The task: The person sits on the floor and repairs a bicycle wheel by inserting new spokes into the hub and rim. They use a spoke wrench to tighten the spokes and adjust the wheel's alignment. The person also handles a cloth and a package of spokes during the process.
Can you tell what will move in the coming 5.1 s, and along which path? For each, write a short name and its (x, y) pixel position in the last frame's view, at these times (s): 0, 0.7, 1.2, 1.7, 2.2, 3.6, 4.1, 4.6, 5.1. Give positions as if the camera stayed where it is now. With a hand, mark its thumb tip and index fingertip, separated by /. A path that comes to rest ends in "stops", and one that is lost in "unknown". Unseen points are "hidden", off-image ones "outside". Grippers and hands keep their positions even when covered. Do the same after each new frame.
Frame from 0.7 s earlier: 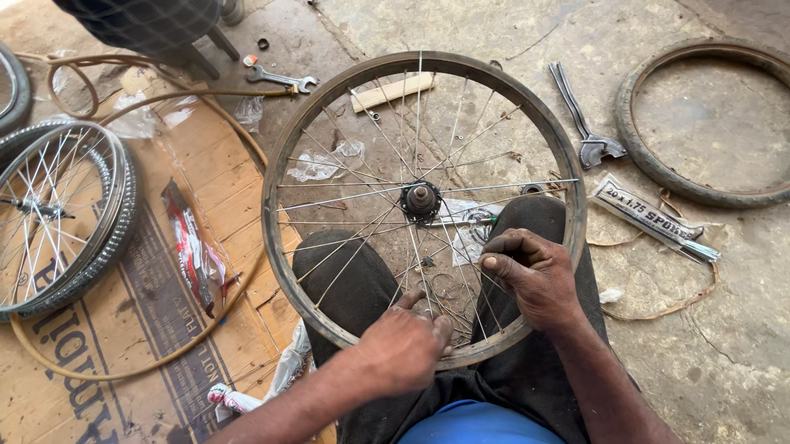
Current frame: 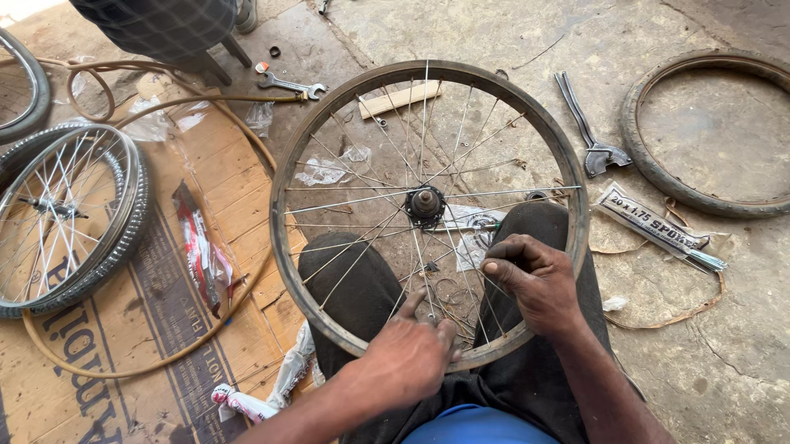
rusty spoked bicycle wheel with black hub: (426, 212) (423, 217) (424, 213) (431, 208) (438, 197) (403, 202) (410, 201) (407, 201) (410, 196)
left hand: (457, 356)/(440, 345) (447, 264)/(431, 259) (428, 247)/(424, 242) (426, 247)/(424, 240) (426, 247)/(426, 235) (490, 300)/(490, 285) (496, 324)/(502, 321) (494, 335)/(503, 326) (501, 334)/(506, 328)
right hand: (486, 265)/(488, 262) (481, 272)/(481, 263) (460, 289)/(463, 284) (452, 308)/(457, 313) (503, 297)/(506, 295) (558, 356)/(551, 347) (538, 349)/(545, 348) (533, 350)/(544, 353) (540, 348)/(546, 352)

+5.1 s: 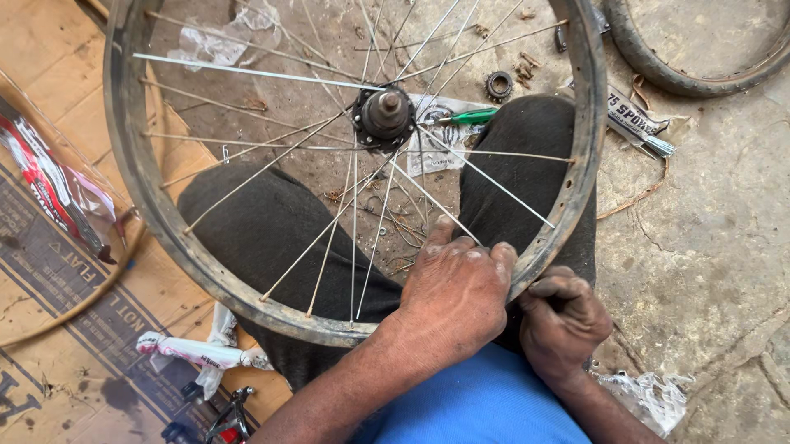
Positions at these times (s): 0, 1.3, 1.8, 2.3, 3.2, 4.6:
left hand: (487, 283)/(491, 274) (482, 279)/(488, 272) (486, 275)/(489, 268) (502, 259)/(483, 256) (506, 257)/(485, 256) (508, 251)/(486, 254)
right hand: (525, 288)/(532, 293) (513, 284)/(530, 281) (512, 284)/(528, 282) (510, 263)/(523, 237) (512, 262)/(526, 234) (564, 238)/(580, 207)

